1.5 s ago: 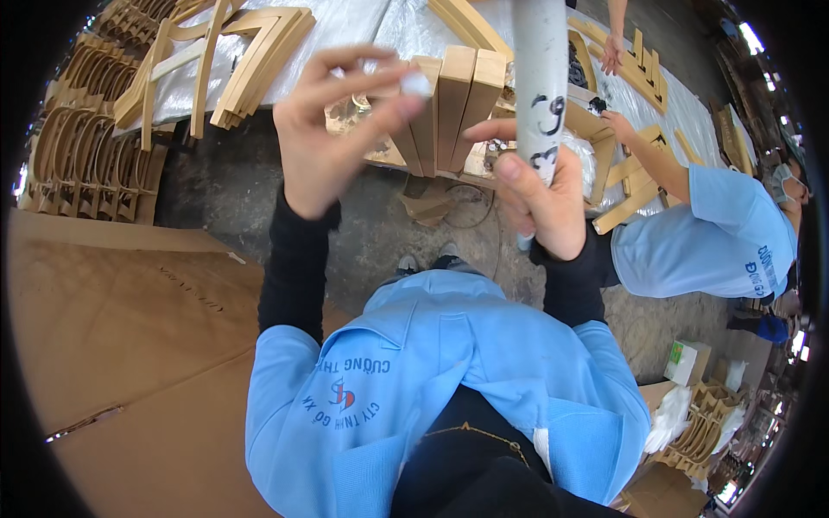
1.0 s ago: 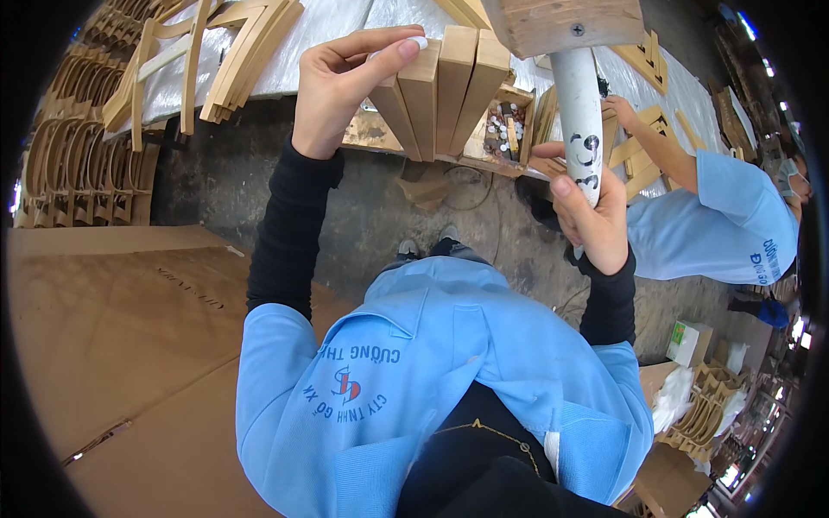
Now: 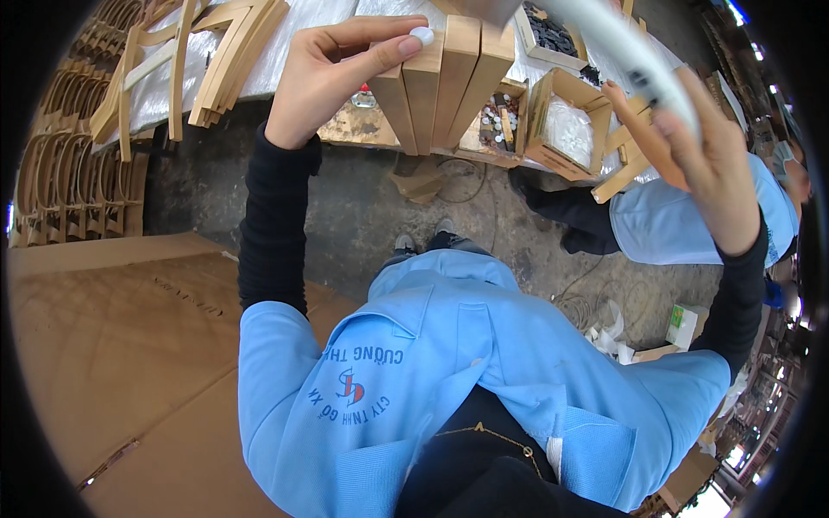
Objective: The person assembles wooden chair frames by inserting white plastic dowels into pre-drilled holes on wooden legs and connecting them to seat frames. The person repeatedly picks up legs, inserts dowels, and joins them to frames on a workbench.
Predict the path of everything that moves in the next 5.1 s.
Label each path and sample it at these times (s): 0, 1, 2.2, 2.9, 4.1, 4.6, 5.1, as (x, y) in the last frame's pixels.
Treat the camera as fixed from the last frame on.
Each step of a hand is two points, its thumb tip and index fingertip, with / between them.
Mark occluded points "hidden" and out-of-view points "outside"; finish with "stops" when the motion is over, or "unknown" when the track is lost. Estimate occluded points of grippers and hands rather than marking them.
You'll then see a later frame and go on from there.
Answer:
wooden mallet with white handle: (589, 19) (624, 15) (672, 214) (670, 85) (630, 48) (640, 56) (593, 49)
white plastic cap: hidden hidden hidden (622, 136) (460, 35) (460, 43) (461, 44)
left hand: (413, 51)/(416, 27) (450, 94)/(425, 42) (546, 144)/(549, 141) (605, 132)/(622, 120) (445, 42)/(447, 32) (442, 52)/(446, 40) (446, 51)/(445, 41)
right hand: (653, 114)/(652, 91) (704, 113)/(707, 83) (657, 255)/(646, 254) (622, 135)/(609, 131) (583, 135)/(563, 118) (677, 171)/(652, 127) (674, 160)/(673, 124)

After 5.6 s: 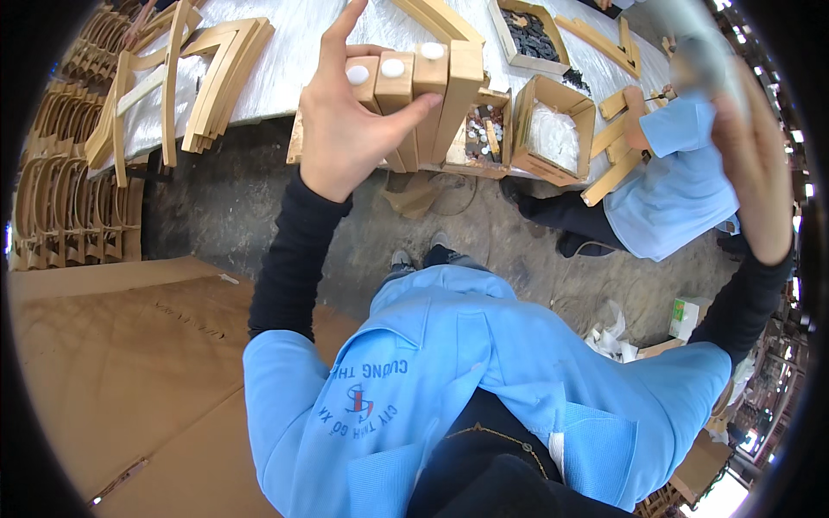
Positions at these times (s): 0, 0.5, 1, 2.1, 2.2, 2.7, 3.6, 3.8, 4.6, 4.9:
wooden mallet with white handle: (686, 32) hidden hidden (658, 186) (658, 183) (652, 110) (664, 112) (661, 72) (607, 32) (594, 38)
white plastic cap: hidden hidden hidden hidden hidden hidden (606, 149) (592, 134) (458, 46) (452, 46)
left hand: (440, 98)/outside (437, 92)/(353, 1) (431, 87)/(352, 2) (539, 149)/(538, 146) (541, 148)/(540, 145) (551, 138)/(556, 137) (594, 146)/(596, 137) (580, 150)/(589, 133) (448, 54)/(448, 40) (441, 55)/(442, 42)

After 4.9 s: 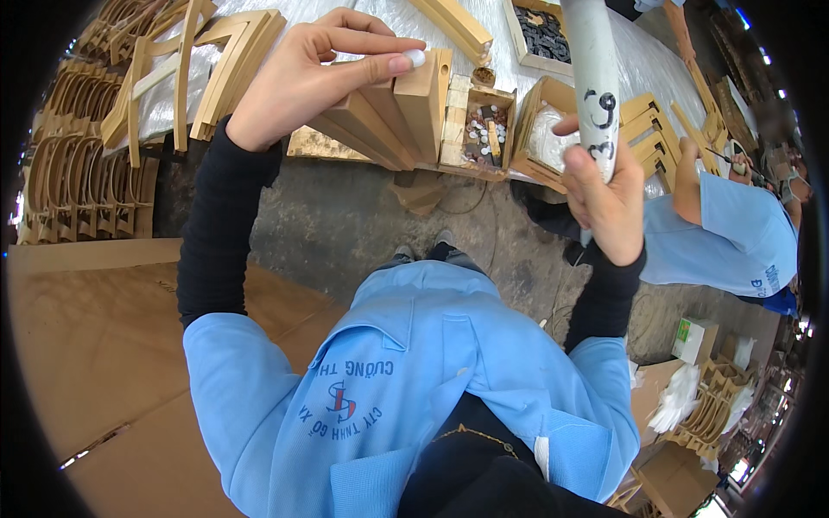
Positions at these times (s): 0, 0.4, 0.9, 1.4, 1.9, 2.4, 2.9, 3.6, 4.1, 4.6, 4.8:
wooden mallet with white handle: (589, 45) (571, 50) (584, 37) hidden (571, 93) (580, 134) stops
bundle of four L-shaped wooden legs: (389, 119) (389, 119) (389, 119) (389, 119) (389, 119) (389, 119) (389, 119) (393, 106) outside outside outside
white plastic cap: (335, 80) (335, 80) (335, 80) (335, 80) (335, 80) (335, 80) (335, 80) (345, 139) hidden hidden hidden
white plastic cap: (379, 59) (379, 59) (379, 59) (379, 59) (379, 59) (379, 59) (379, 59) (388, 129) hidden hidden hidden
white plastic cap: (414, 58) (414, 57) (418, 58) (417, 61) (417, 61) (417, 61) (417, 61) (430, 130) hidden hidden hidden
toggle clamp with red handle: hidden hidden hidden hidden hidden hidden (367, 114) (353, 103) stops
left hand: (403, 69)/(411, 51) (406, 62)/(410, 48) (402, 71)/(406, 49) (417, 106)/outside (409, 107)/outside (256, 101)/(248, 90) (384, 105)/(372, 111) (396, 156)/(394, 130) outside outside outside
right hand: (575, 137)/(558, 124) (643, 159)/(652, 145) (648, 154)/(664, 138) (750, 164)/(765, 130) (696, 206)/(712, 170) (584, 154)/(590, 171) (392, 4)/(306, 77) (417, 141)/(407, 90) outside outside outside

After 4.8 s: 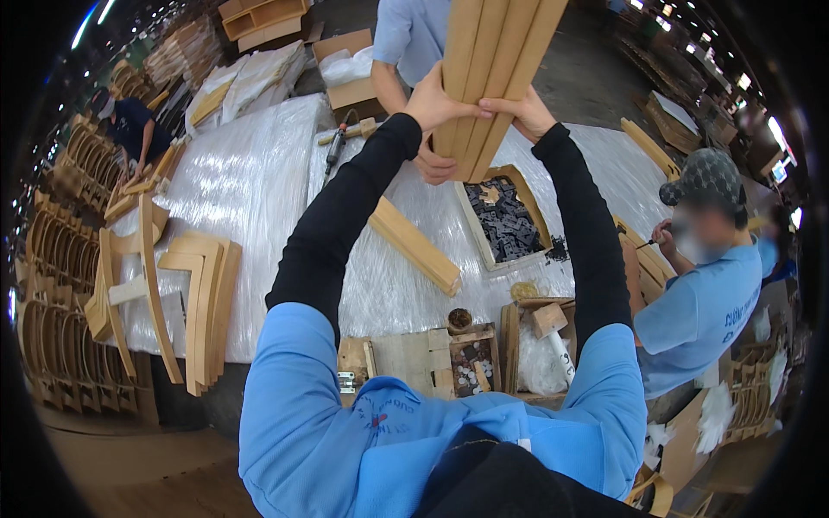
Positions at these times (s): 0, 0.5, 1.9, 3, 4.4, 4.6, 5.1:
bundle of four L-shaped wooden legs: (486, 84) (479, 46) hidden hidden hidden hidden hidden
bundle of four L-shaped wooden legs: (214, 304) (214, 304) (225, 272) (264, 411) (416, 438) (413, 444) (395, 467)
toggle clamp with red handle: (346, 382) (346, 382) (346, 382) (346, 382) (346, 382) (346, 382) (326, 372)
left hand: (487, 113)/(462, 63) (444, 155)/(396, 118) (233, 335)/(206, 334) (186, 498)/(131, 439) (410, 514)/(380, 472) (406, 510)/(362, 458) (303, 373)/(290, 372)
right hand: (484, 101)/(481, 77) (503, 90)/(512, 81) (207, 329)/(191, 330) outside/(88, 430) (403, 495)/(423, 422) outside/(466, 440) (364, 502)/(478, 507)

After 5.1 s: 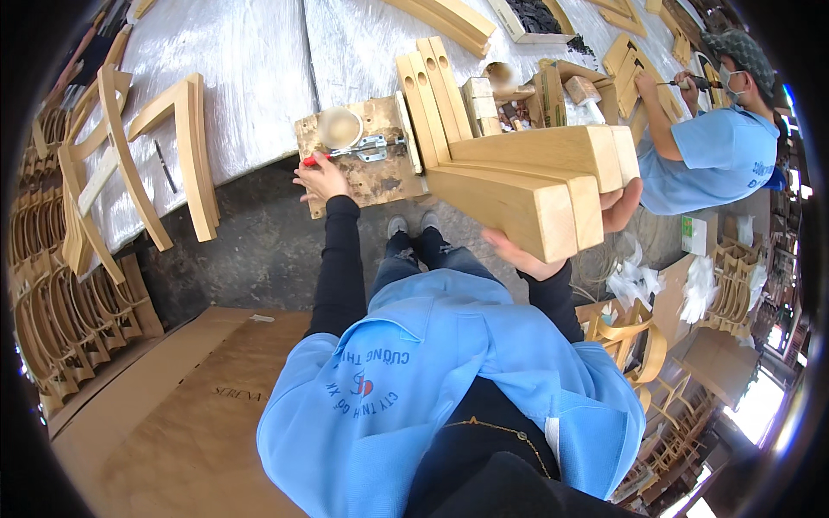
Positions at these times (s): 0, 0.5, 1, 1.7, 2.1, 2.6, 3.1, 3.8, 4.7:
wooden mallet with white handle: (589, 104) (589, 104) (589, 104) (597, 112) (635, 118) (683, 215) (667, 208) (725, 183) (675, 140)
white plastic cap: hidden hidden hidden hidden hidden hidden hidden (688, 228) (600, 325)
toggle clamp with red handle: (343, 153) (352, 153) (378, 126) (378, 144) stops
left hand: (317, 156)/(299, 163) (319, 152)/(315, 154) (383, 109)/(380, 101) (387, 153)/(365, 139) (591, 178)/(600, 180) (564, 135)/(563, 132) (570, 130)/(566, 127) (683, 224)/(694, 218) (593, 344)/(612, 314)
right hand: (479, 232)/(645, 188) (541, 250)/(637, 181) (604, 268)/(608, 174) (611, 144)/(623, 142) (641, 159)/(630, 165) (660, 242)/(655, 242) (649, 246)/(639, 247) (686, 205)/(677, 197) (610, 334)/(613, 294)

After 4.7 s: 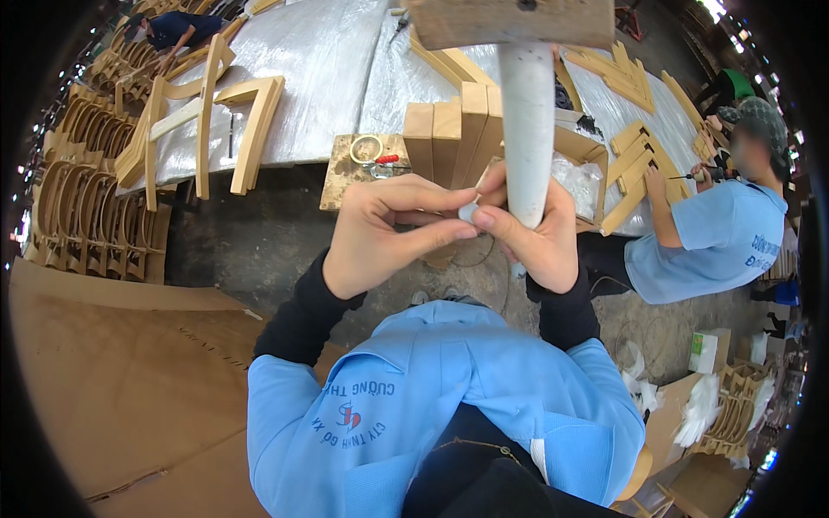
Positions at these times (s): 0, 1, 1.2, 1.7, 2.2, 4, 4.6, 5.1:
wooden mallet with white handle: (525, 71) (585, 123) (579, 119) (534, 105) (567, 67) (655, 158) (650, 282) (651, 237)
white plastic cap: (469, 212) (416, 109) (418, 107) (422, 109) (419, 118) stops
left hand: (465, 237)/(474, 192) (408, 113)/(418, 101) (411, 113)/(419, 101) (415, 119)/(418, 104) (415, 130)/(423, 101) (492, 249)/(489, 248) (556, 192)/(552, 191) (600, 188)/(602, 177)
right hand: (476, 216)/(481, 184) (600, 206)/(581, 174) (597, 206)/(582, 176) (601, 180)/(606, 179) (616, 153)/(613, 139) (646, 227)/(635, 228) (632, 317)/(623, 322) (635, 277)/(633, 274)

